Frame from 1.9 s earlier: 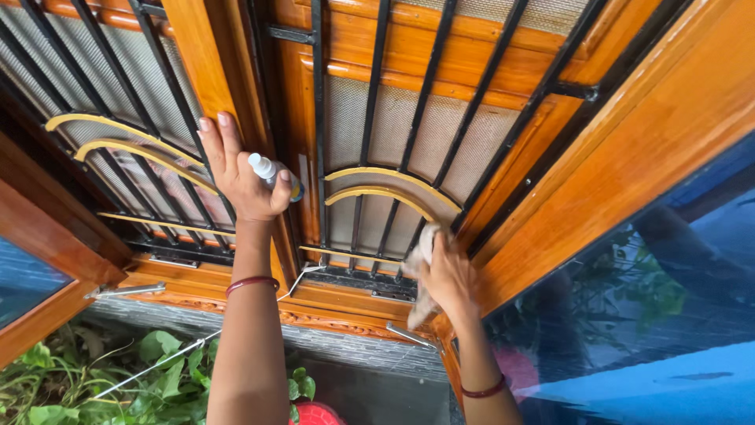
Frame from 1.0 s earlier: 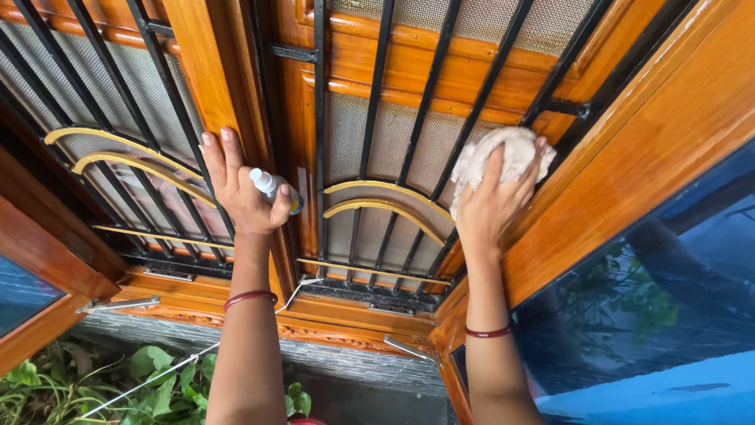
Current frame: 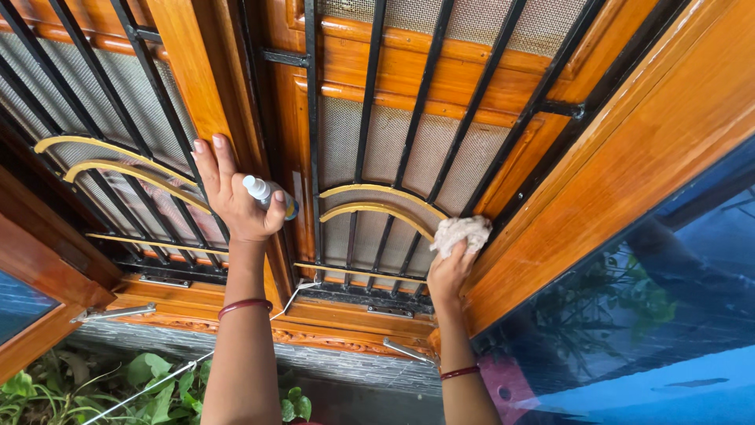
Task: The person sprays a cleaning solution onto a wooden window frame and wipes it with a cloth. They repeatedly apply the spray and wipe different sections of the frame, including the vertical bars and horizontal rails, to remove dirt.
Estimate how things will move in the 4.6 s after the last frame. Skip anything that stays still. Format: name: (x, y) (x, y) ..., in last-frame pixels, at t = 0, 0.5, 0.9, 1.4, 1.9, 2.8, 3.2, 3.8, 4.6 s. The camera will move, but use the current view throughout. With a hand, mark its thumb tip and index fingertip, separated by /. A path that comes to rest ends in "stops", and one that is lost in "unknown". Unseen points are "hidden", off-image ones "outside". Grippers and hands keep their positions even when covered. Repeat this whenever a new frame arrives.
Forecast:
small spray bottle with white nozzle: (270, 195) (271, 197) (271, 198) (282, 224) (362, 296) (334, 308) (361, 305) (319, 297) (267, 287)
off-white cleaning cloth: (460, 236) (434, 271) (434, 274) (402, 315) (377, 348) (398, 359) (410, 363) (408, 352) (372, 290)
left hand: (276, 185)/(253, 180) (278, 188)/(251, 178) (277, 188)/(252, 180) (298, 220)/(271, 213) (362, 288)/(362, 275) (341, 298)/(324, 280) (369, 301)/(361, 280) (328, 290)/(313, 275) (277, 277)/(247, 261)
right hand: (445, 246)/(460, 233) (425, 275)/(441, 262) (425, 284)/(428, 271) (408, 316)/(406, 300) (383, 332)/(381, 306) (394, 326)/(388, 327) (411, 331)/(404, 328) (414, 322)/(411, 317) (346, 309)/(358, 315)

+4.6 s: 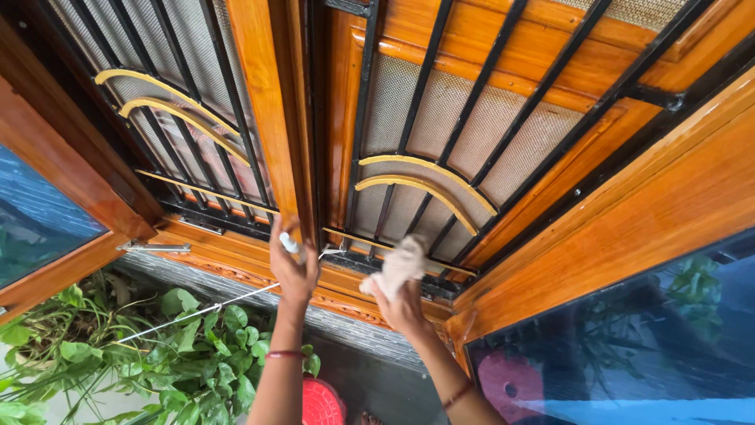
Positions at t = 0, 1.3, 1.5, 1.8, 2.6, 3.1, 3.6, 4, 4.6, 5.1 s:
small spray bottle with white nozzle: (295, 249) (320, 184) (319, 184) (316, 181) stops
off-white cleaning cloth: (399, 268) (350, 242) (354, 247) (387, 258) (456, 268) (449, 245) (446, 251) (433, 263) (429, 213) (424, 221)
left hand: (306, 241)/(279, 221) (330, 179)/(313, 165) stops
right hand: (371, 283)/(381, 291) (358, 256)/(355, 244) (368, 264)/(360, 247) (396, 276)/(394, 261) (436, 279)/(470, 263) (432, 233)/(461, 238) (426, 241)/(460, 250) (419, 263)/(440, 251) (408, 202)/(423, 196) (405, 214)/(441, 219)

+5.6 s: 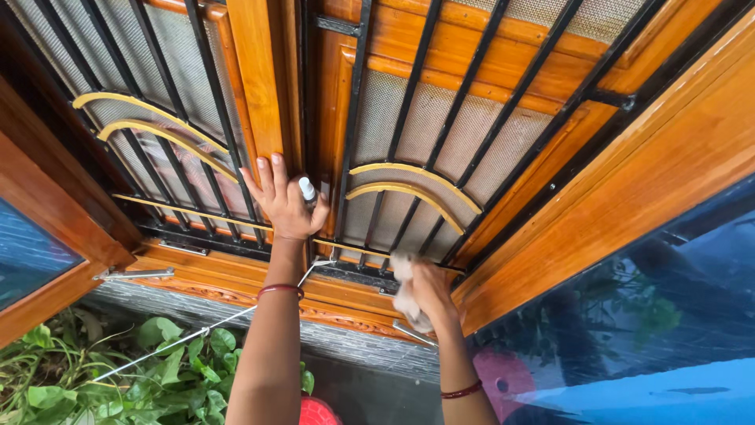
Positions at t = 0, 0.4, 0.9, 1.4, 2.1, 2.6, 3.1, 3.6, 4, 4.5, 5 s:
off-white cleaning cloth: (407, 292) (398, 210) (395, 222) (383, 249) (377, 210) (366, 244) (384, 281) (468, 236) (429, 258) (420, 277) (435, 279)
right hand: (411, 279)/(413, 262) (396, 219)/(388, 197) (374, 236)/(385, 221) (386, 268)/(375, 255) (368, 225)/(356, 208) (370, 257)/(358, 238) (385, 289)/(373, 276) (445, 243)/(446, 233) (422, 271)/(416, 257) (418, 288)/(412, 267) (430, 279)/(441, 265)

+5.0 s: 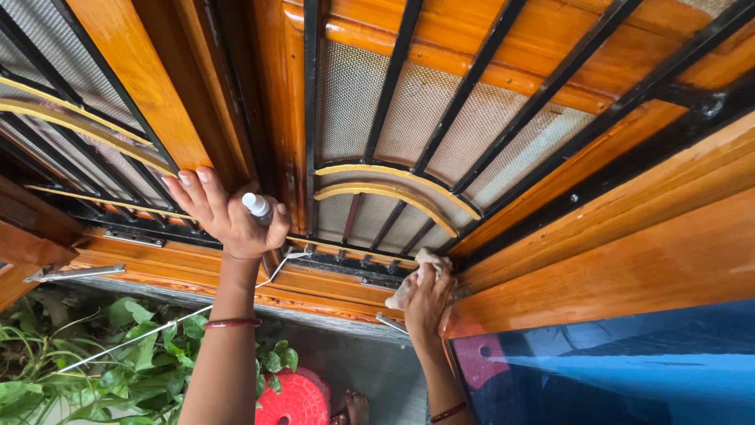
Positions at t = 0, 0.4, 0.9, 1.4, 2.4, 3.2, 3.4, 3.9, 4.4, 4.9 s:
off-white cleaning cloth: (420, 276) (411, 274) (405, 276) (394, 256) (311, 290) (285, 292) (313, 269) (286, 289) (308, 257) (370, 272)
right hand: (415, 276)/(427, 261) (411, 274)/(412, 261) (403, 274)/(408, 259) (388, 272)/(391, 249) (312, 268)/(309, 243) (287, 270)/(277, 240) (317, 273)/(310, 247) (287, 264)/(280, 234) (315, 270)/(304, 242) (378, 275)/(376, 251)

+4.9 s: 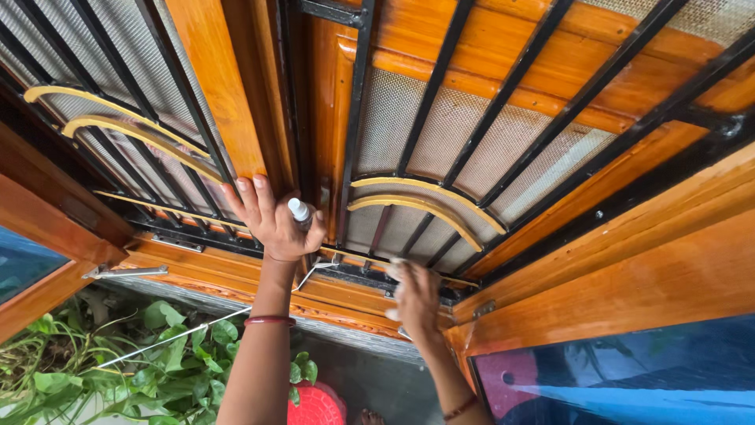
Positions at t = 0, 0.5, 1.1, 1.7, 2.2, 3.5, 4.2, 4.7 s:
off-white cleaning cloth: (396, 283) (374, 284) (413, 291) (429, 298) (460, 269) (480, 253) (488, 241) (450, 269)
right hand: (404, 288)/(404, 263) (378, 280)/(380, 259) (420, 286)/(428, 267) (439, 292)/(446, 272) (448, 285)/(466, 271) (464, 265)/(491, 252) (469, 243)/(499, 236) (439, 281)/(463, 270)

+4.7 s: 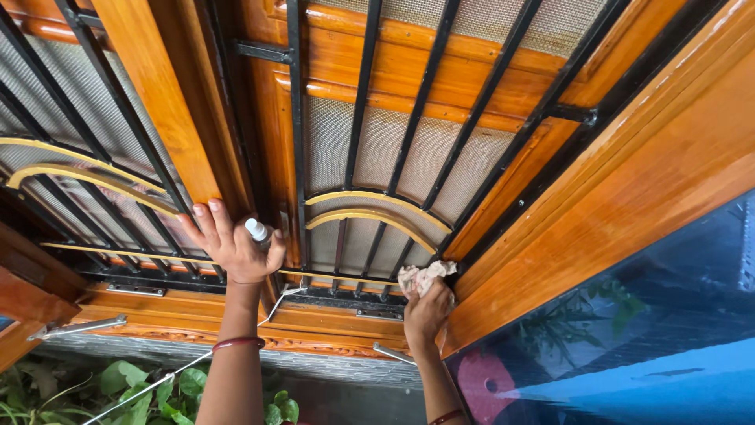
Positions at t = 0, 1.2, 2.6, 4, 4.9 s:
off-white cleaning cloth: (423, 279) (367, 225) (407, 248) (441, 238) (419, 146)
right hand: (415, 292)/(435, 278) (351, 229)/(334, 209) (434, 254)/(419, 235) (448, 240)/(445, 223) (409, 175)/(406, 148)

